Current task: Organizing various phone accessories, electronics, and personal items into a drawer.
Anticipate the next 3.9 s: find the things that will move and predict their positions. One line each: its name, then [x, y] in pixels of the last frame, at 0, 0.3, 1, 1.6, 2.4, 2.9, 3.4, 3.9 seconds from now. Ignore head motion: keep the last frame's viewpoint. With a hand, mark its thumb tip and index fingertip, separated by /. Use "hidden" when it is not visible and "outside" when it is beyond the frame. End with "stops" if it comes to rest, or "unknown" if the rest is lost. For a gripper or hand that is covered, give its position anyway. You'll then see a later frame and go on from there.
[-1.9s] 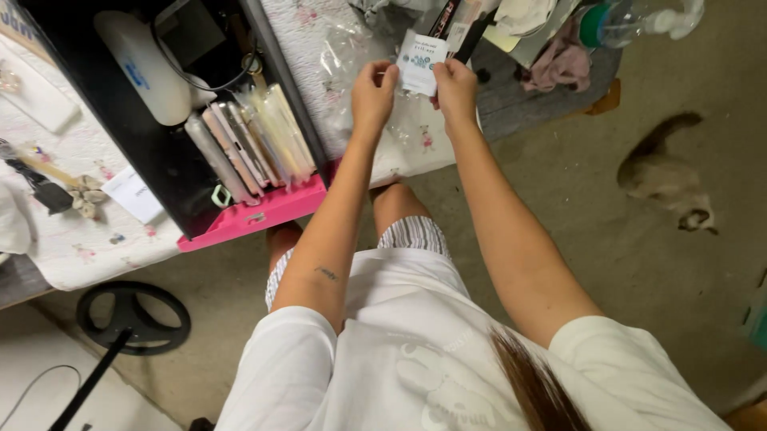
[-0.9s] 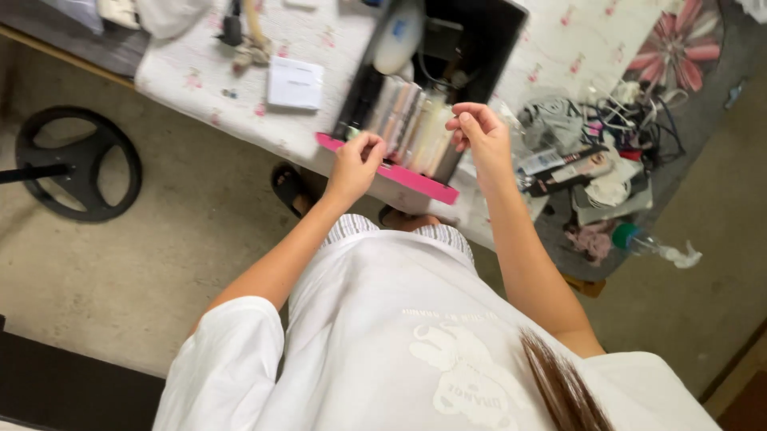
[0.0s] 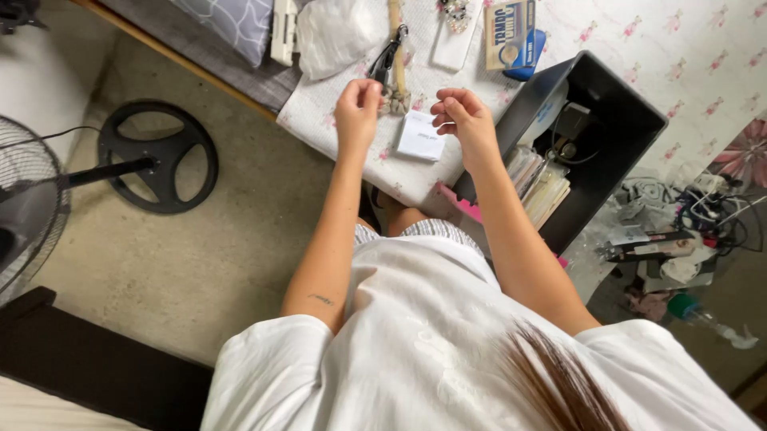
black charger with bundled cable: [386, 60] [386, 60] [406, 36] [430, 19] [506, 133] [518, 156] [545, 172] [593, 165]
white phone case: [455, 38] [455, 38] [455, 38] [483, 13] [554, 170] [525, 162] [532, 173] [532, 173]
left hand: [376, 85]/[380, 89] [408, 46]/[405, 48] [416, 37]/[404, 25] outside/[443, 2] [540, 127]/[528, 127] [555, 143]/[545, 147] [579, 147]/[566, 160] [621, 136]/[616, 149]
right hand: [450, 101]/[441, 98] [466, 57]/[457, 57] [486, 36]/[480, 36] [476, 26]/[487, 27] [545, 186]/[553, 190] [510, 188]/[515, 190] [518, 193]/[527, 201] [613, 200]/[603, 194]

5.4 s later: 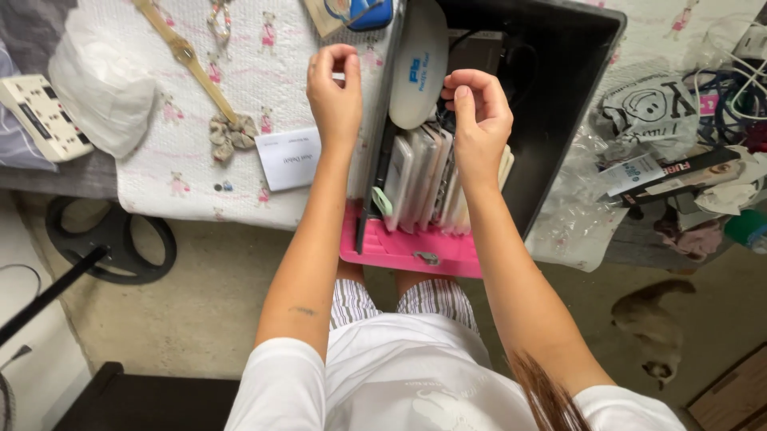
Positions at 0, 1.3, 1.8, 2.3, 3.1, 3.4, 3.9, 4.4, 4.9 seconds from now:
tan and blue Tombo package: [342, 12] [406, 45] [538, 121] [530, 124] [522, 92] [520, 93] [532, 99] stops
blue zippered hard case: [369, 12] [369, 12] [369, 12] [369, 12] [369, 12] [369, 12] [369, 12] outside [329, 20]
left hand: [357, 55]/[356, 54] [366, 67]/[366, 50] [497, 123]/[495, 111] [492, 130]/[500, 105] [462, 114]/[467, 106] [466, 121]/[464, 101] [434, 95]/[434, 89] [392, 15]/outside [360, 58]/[301, 21]
right hand: [459, 85]/[454, 77] [447, 88]/[447, 62] [523, 152]/[529, 164] [521, 157]/[532, 161] [509, 126]/[523, 116] [497, 125]/[543, 102] [487, 97]/[492, 81] [434, 86]/[432, 76] [445, 97]/[443, 89]

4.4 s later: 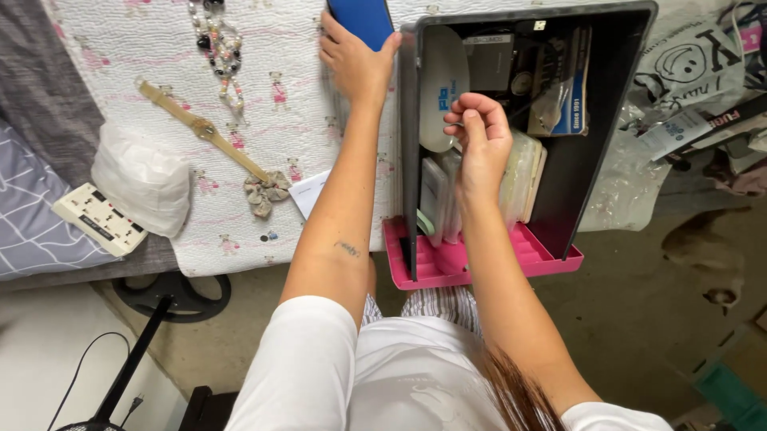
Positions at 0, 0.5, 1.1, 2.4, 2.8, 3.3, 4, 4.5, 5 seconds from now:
blue zippered hard case: [361, 19] [347, 69] [520, 93] [537, 43] stops
white "Just Debit!" envelope: [312, 194] [312, 194] [312, 194] [311, 171] [305, 228] [350, 195] [544, 117] [618, 82] [592, 31]
left hand: [402, 33]/[324, 10] [388, 100]/[319, 77] [526, 123]/[491, 89] [303, 198]/[299, 197] [254, 223]/[251, 207] [310, 208]/[309, 190] [474, 157]/[470, 138] [576, 99]/[600, 70] [565, 98]/[590, 65]
right hand: [470, 109]/[465, 99] [484, 117]/[479, 108] [540, 123]/[533, 110] [333, 224]/[329, 215] [312, 242]/[313, 221] [357, 239]/[359, 212] [555, 162]/[559, 152] [638, 115]/[659, 93] [605, 65]/[617, 40]

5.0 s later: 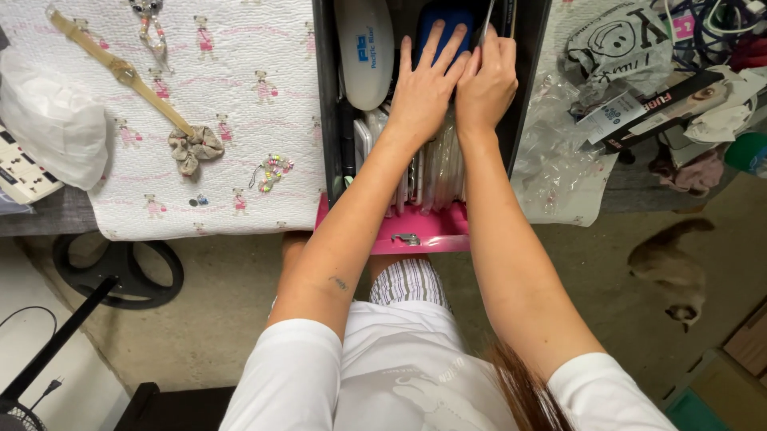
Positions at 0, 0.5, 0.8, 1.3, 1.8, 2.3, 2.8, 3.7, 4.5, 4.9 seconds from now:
white "Just Debit!" envelope: [488, 24] [492, 29] [470, 93] stops
white plastic bag bundle: [53, 122] [53, 122] [53, 122] [53, 122] [53, 122] [50, 106] [75, 125] [262, 152] [277, 178] [335, 166]
beige patterned scrunchie: [194, 148] [194, 148] [194, 148] [194, 148] [157, 159] [157, 133] [157, 107] [373, 215] [408, 171] [448, 129]
tan strap wristwatch: [123, 72] [123, 72] [123, 72] [123, 72] [123, 72] [123, 72] [133, 61] [394, 138] [432, 95] [468, 70]
left hand: [449, 81]/[467, 48] [434, 83]/[451, 49] [334, 116]/[329, 113] [154, 152]/[146, 147] [50, 130]/outside [5, 116]/outside [16, 150]/[40, 127] [219, 184]/[242, 151] [254, 218]/[267, 181] [317, 207]/[323, 169]
right hand: [479, 47]/[486, 21] [474, 87]/[478, 45] [368, 102]/[357, 82] [188, 136]/[183, 120] [166, 154]/[162, 155] [139, 88]/[141, 92] [142, 102]/[146, 88] [371, 183]/[378, 158] [413, 142]/[418, 115] [464, 98]/[464, 94]

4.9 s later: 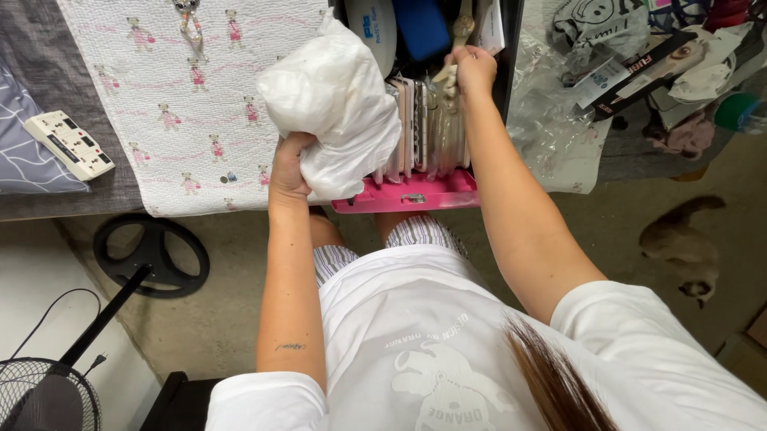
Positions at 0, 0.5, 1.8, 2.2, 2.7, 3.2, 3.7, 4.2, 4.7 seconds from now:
white plastic bag bundle: [331, 108] [376, 106] [364, 151] [334, 194] [355, 196] [375, 190] [506, 160] [491, 126] [488, 83]
beige patterned scrunchie: [446, 84] [455, 105] hidden hidden [341, 202] stops
tan strap wristwatch: [463, 26] [412, 31] stops
left hand: [311, 136]/[317, 104] [356, 127]/[365, 100] [339, 197]/[301, 134] [333, 192]/[316, 142] [331, 187]/[330, 160] [379, 168]/[374, 142] [491, 188]/[466, 110] [450, 139]/[442, 125] [363, 152]/[363, 154]
right hand: [458, 46]/[458, 44] [478, 94]/[470, 78] [398, 166]/[426, 125] [365, 205]/[371, 195] [401, 205]/[406, 204] [358, 256]/[396, 197] [539, 162]/[564, 142] [509, 112]/[525, 81] [465, 100]/[462, 84]

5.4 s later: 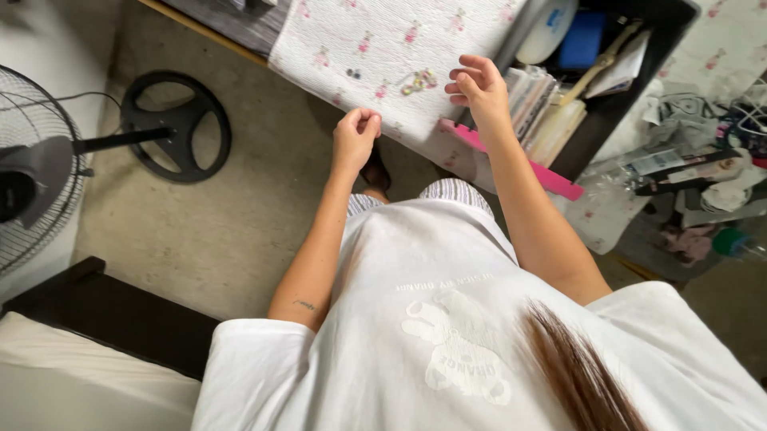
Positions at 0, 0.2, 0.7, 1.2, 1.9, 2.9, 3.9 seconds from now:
small colorful bead charm: [418, 83] [418, 83] [418, 83] [407, 43] outside [538, 73] [500, 122]
black and pearl beaded strap: outside outside outside outside outside [519, 71] [505, 107]
left hand: [377, 116]/[378, 118] [351, 98]/[352, 101] [362, 58]/[362, 62] outside outside [519, 64]/[515, 68] [499, 155]/[490, 135]
right hand: [461, 74]/[461, 59] [419, 76]/[418, 63] [410, 100]/[409, 81] [412, 40]/[416, 39] outside [521, 84]/[525, 75] [516, 136]/[514, 120]

